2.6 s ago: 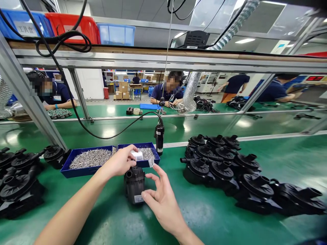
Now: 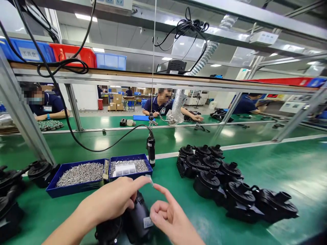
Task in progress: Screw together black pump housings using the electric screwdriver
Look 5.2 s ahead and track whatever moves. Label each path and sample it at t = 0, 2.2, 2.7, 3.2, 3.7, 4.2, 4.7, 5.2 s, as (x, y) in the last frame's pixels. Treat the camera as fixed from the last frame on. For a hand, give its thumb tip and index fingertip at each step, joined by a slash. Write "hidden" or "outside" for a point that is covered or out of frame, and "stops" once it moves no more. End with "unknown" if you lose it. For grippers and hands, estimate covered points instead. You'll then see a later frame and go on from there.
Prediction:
black pump housing: hidden hidden hidden (151, 226) (152, 216) (152, 217) (151, 216) (147, 212)
right hand: (151, 207)/(152, 185) (213, 174)/(228, 156) (162, 196)/(165, 166) (162, 201)/(165, 210) (159, 223)/(163, 233) (158, 227)/(161, 235) (145, 234)/(148, 214) (163, 201)/(161, 203)

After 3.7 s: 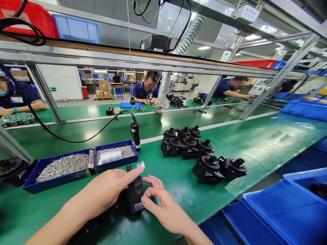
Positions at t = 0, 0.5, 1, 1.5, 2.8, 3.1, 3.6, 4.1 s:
black pump housing: (134, 194) (134, 194) (135, 193) (127, 192) (128, 188) stops
black pump housing: hidden hidden hidden hidden (167, 205) (164, 197) stops
left hand: (120, 182)/(143, 167) (120, 182)/(144, 167) (121, 196)/(144, 171) (126, 218)/(136, 180) unknown
right hand: (141, 198)/(146, 205) (141, 201)/(144, 206) (131, 208)/(133, 191) (144, 180)/(142, 181) (161, 178)/(165, 151) (173, 174)/(171, 167) (180, 203)/(184, 213) (177, 204)/(181, 212)

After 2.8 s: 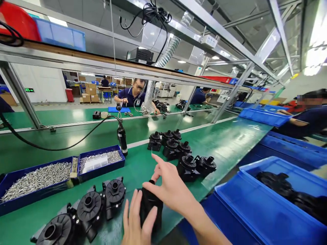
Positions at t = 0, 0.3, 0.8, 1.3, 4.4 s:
black pump housing: (151, 206) (149, 198) (149, 199) (149, 198) hidden
right hand: (146, 180)/(150, 154) (157, 175)/(155, 168) (163, 202)/(166, 211) (161, 204)/(164, 211) unknown

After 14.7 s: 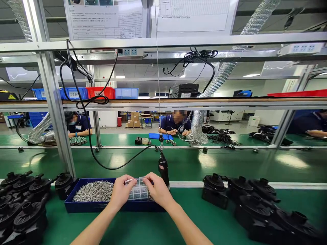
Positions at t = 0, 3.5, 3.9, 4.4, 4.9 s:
left hand: (136, 179)/(135, 183) outside/(175, 243) outside outside outside/(146, 210)
right hand: (145, 177)/(144, 183) (182, 230)/(196, 200) (170, 220)/(179, 198) (179, 238)/(177, 221) (179, 237)/(183, 219)

